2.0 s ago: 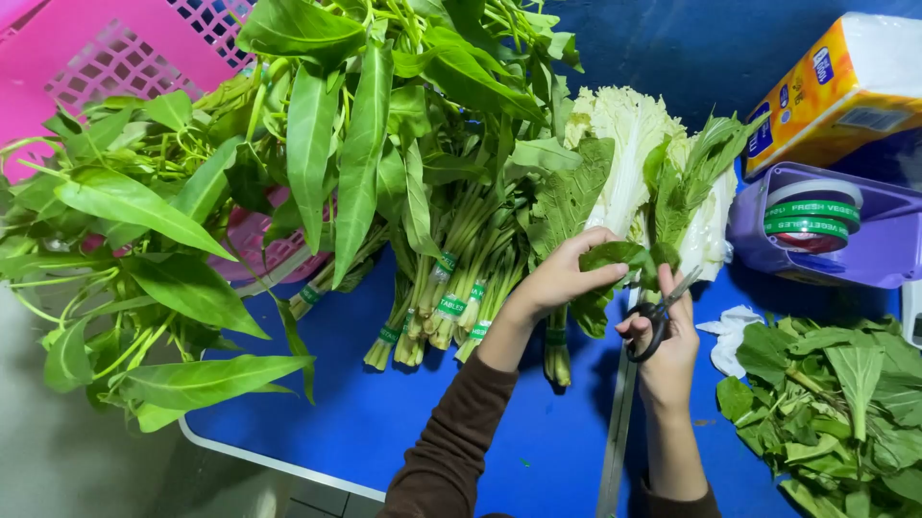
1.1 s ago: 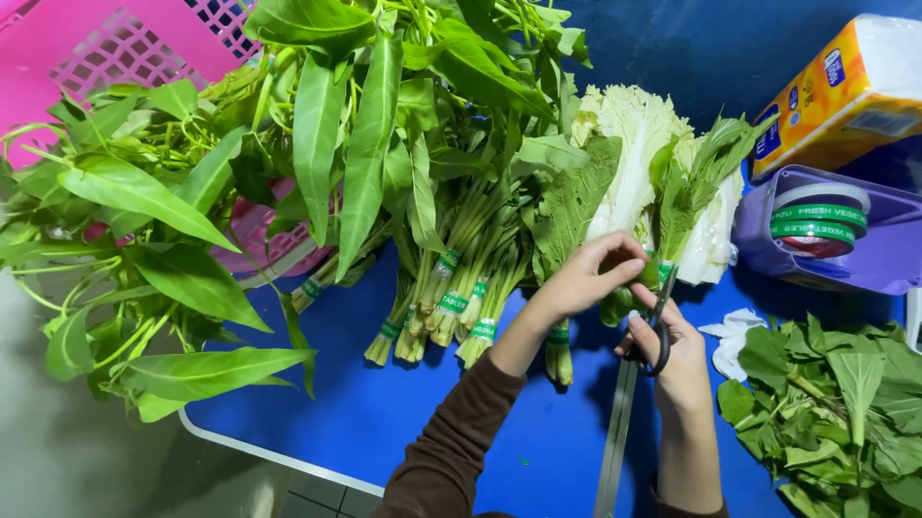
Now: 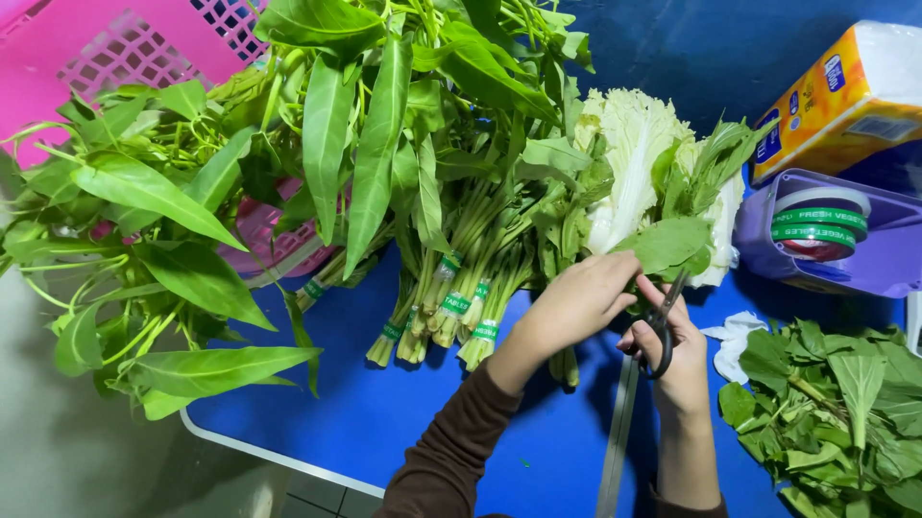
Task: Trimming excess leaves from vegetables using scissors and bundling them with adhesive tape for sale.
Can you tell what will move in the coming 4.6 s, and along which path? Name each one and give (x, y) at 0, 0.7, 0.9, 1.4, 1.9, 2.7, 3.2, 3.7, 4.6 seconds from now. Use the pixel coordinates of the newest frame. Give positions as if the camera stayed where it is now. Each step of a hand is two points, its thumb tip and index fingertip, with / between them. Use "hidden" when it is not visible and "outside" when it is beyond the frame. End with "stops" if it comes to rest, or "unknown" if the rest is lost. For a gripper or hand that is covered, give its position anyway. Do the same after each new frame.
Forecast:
black-handled scissors: (661, 325) (662, 327) (670, 327) (678, 334) (715, 336) (729, 348) (731, 341) (748, 334) (732, 380)
large broad green leaf: (666, 245) (658, 236) (651, 231) (662, 238) (670, 251) (654, 262) (651, 254) (684, 251) (697, 307)
left hand: (631, 298)/(640, 262) (586, 230)/(586, 226) (579, 225)/(580, 228) (619, 242)/(599, 221) (638, 266)/(618, 225) (602, 229)/(595, 211) (602, 233)/(596, 220) (609, 287)/(606, 292) (619, 293)/(616, 288)
right hand: (635, 319)/(644, 280) (642, 323)/(647, 277) (653, 324)/(654, 277) (661, 334)/(654, 286) (710, 339)/(689, 287) (731, 358)/(691, 303) (734, 340)/(695, 295) (757, 326)/(712, 291) (748, 373)/(704, 338)

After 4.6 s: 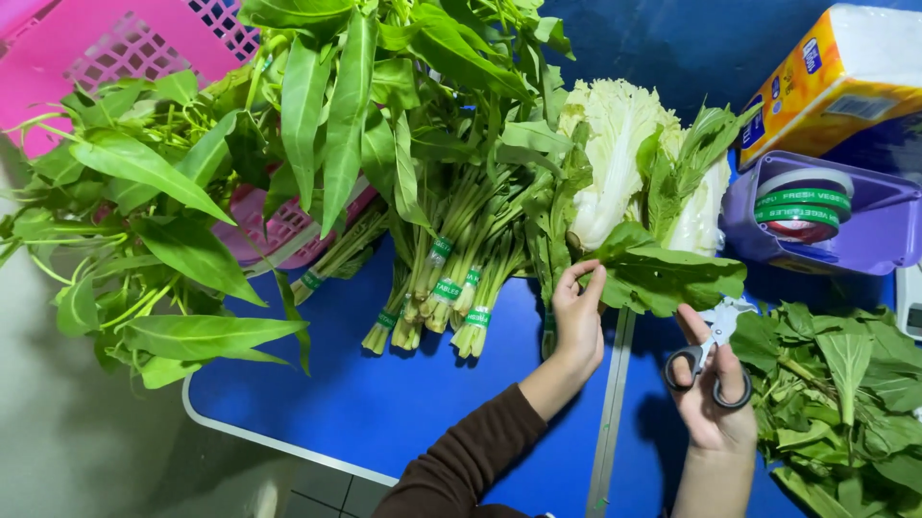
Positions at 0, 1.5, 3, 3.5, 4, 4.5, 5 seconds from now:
black-handled scissors: (712, 351) (696, 280) (627, 305) (641, 301) (635, 294) stops
large broad green leaf: (674, 278) (624, 227) (633, 207) (629, 208) (636, 218) stops
left hand: (602, 270)/(599, 266) (568, 219)/(567, 225) (575, 242)/(558, 216) (589, 235)/(545, 204) (579, 249)/(557, 213) (576, 249)/(559, 214) (591, 256)/(572, 213)
right hand: (726, 342)/(686, 313) (684, 279)/(662, 241) (615, 331)/(618, 283) (637, 322)/(625, 291) (626, 313)/(620, 287) (624, 306)/(618, 280) (630, 304)/(626, 278)

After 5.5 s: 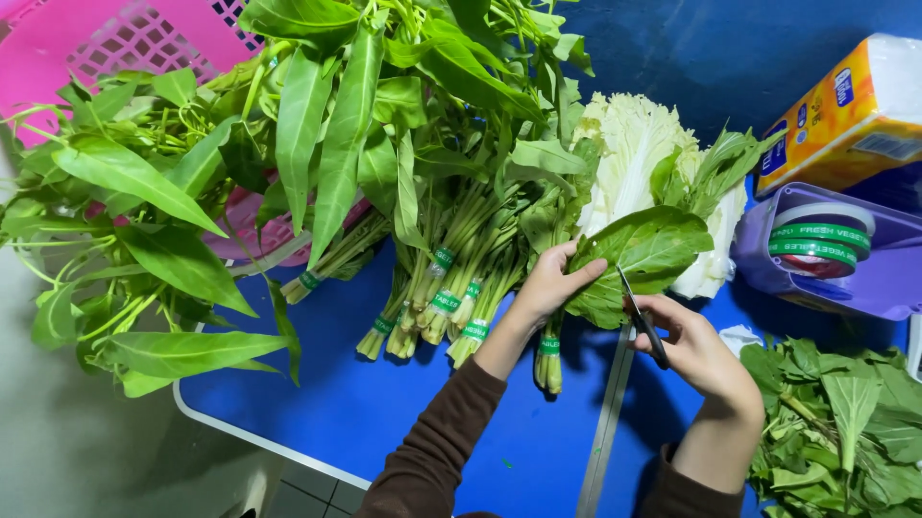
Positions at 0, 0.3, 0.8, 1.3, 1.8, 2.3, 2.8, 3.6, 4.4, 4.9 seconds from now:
black-handled scissors: (640, 317) (635, 312) (633, 313) (626, 313) (625, 313) (625, 313) (626, 315) (614, 305) (610, 305) (619, 307)
large broad green leaf: (651, 253) (664, 250) (648, 249) (643, 242) (644, 243) (644, 248) (652, 254) (622, 250) (635, 240) (654, 272)
left hand: (610, 264)/(607, 249) (608, 260)/(609, 239) (618, 272)/(607, 262) (605, 257)/(598, 262) (609, 257)/(600, 265) (612, 266)/(602, 266) (585, 247)/(591, 252) (589, 239)/(603, 245) (584, 251)/(583, 251) (602, 263)/(609, 260)
right hand: (628, 338)/(623, 305) (617, 334)/(610, 300) (619, 335)/(622, 300) (609, 331)/(605, 294) (610, 337)/(608, 299) (605, 333)/(606, 295) (599, 332)/(605, 284) (588, 324)/(594, 284) (594, 326)/(598, 292) (601, 325)/(610, 290)

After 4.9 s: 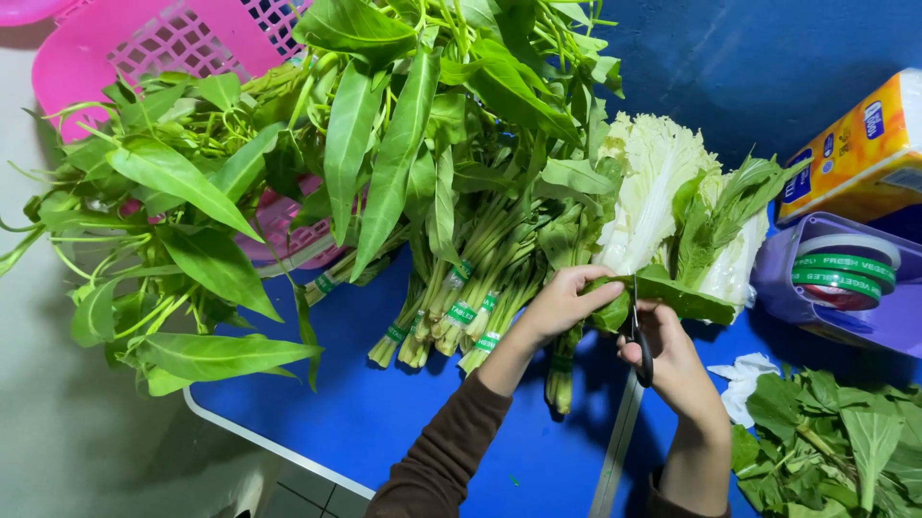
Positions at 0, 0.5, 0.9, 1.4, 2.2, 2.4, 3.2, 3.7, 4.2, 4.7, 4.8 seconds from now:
black-handled scissors: (638, 331) (636, 323) (683, 316) (649, 339) (875, 434) (777, 402) (688, 346) (687, 346) (659, 346) stops
large broad green leaf: (677, 298) (672, 284) (652, 276) (657, 277) (894, 394) (890, 399) (873, 423) stops
dark green leaf piece with holes: hidden hidden (600, 267) (598, 267) (601, 270) (610, 279) (636, 295) (630, 287) stops
left hand: (624, 286)/(631, 284) (620, 283)/(628, 286) (591, 265)/(596, 255) (609, 266)/(612, 245) (624, 294)/(597, 241) (635, 307)/(616, 250) (614, 318)/(620, 266) (625, 325)/(617, 280) (622, 319)/(616, 280) (611, 315)/(611, 282) (612, 315)/(612, 276)
right hand: (620, 348)/(628, 312) (613, 344)/(623, 310) (656, 325)/(670, 306) (624, 360)/(635, 306) (824, 415)/(865, 401) (740, 410)/(766, 365) (666, 356)/(661, 315) (657, 357)/(675, 314) (635, 360)/(635, 315) stops

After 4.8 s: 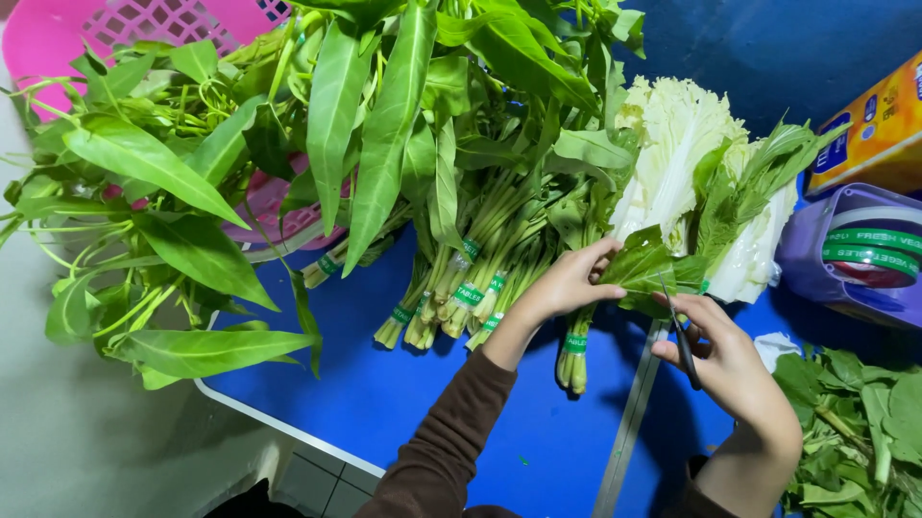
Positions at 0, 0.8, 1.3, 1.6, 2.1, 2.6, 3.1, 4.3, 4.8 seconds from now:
black-handled scissors: (680, 335) (632, 336) (616, 337) (619, 337) (623, 339) (624, 339) (636, 340) (708, 355) (814, 392)
dark green leaf piece with holes: (640, 262) (617, 248) (626, 255) (630, 256) (631, 259) (632, 258) (630, 250) (668, 286) (844, 382)
left hand: (625, 296)/(626, 254) (615, 271)/(598, 231) (621, 271)/(616, 235) (624, 272)/(619, 238) (627, 273)/(622, 260) (629, 273)/(630, 262) (625, 271)/(614, 233) (635, 275)/(648, 250) (616, 258)/(620, 254)
right hand: (652, 346)/(653, 298) (626, 368)/(624, 309) (611, 359)/(605, 314) (607, 358)/(607, 316) (604, 353)/(610, 308) (606, 356)/(610, 309) (625, 361)/(626, 317) (688, 382)/(699, 312) (773, 412)/(822, 371)

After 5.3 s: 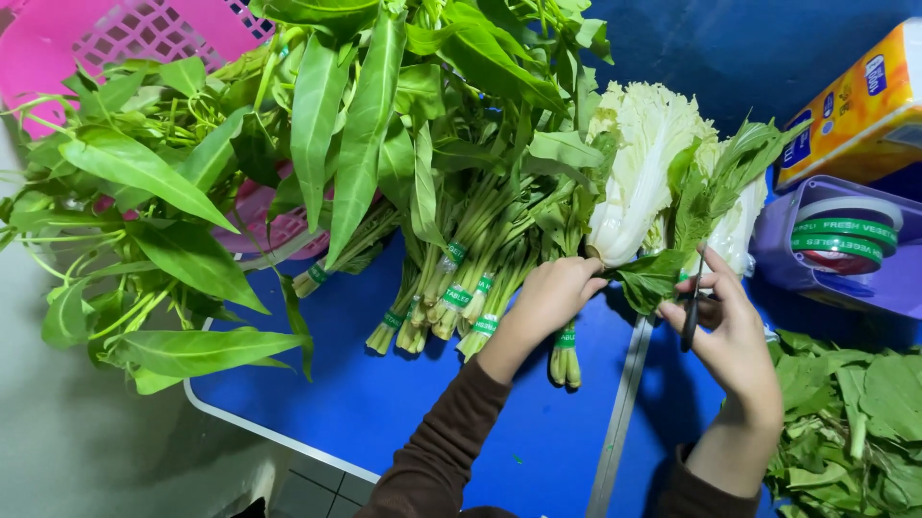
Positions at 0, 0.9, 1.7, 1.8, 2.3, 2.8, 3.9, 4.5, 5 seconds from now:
black-handled scissors: (693, 302) (683, 271) (678, 326) (688, 327) (678, 325) (642, 313) (665, 327) (691, 312) (706, 341)
left hand: (604, 283)/(596, 276) (626, 272)/(624, 269) (629, 307)/(640, 294) (629, 313)/(638, 302) (593, 258)/(593, 258) (587, 250)/(582, 252) (601, 272)/(588, 248) (600, 258)/(608, 239) (596, 256)/(609, 245)
right hand: (664, 310)/(685, 298) (656, 255)/(688, 255) (640, 326)/(665, 311) (651, 324)/(673, 308) (644, 327)/(667, 301) (609, 324)/(616, 270) (650, 343)/(647, 284) (671, 341)/(704, 295) (687, 356)/(705, 320)

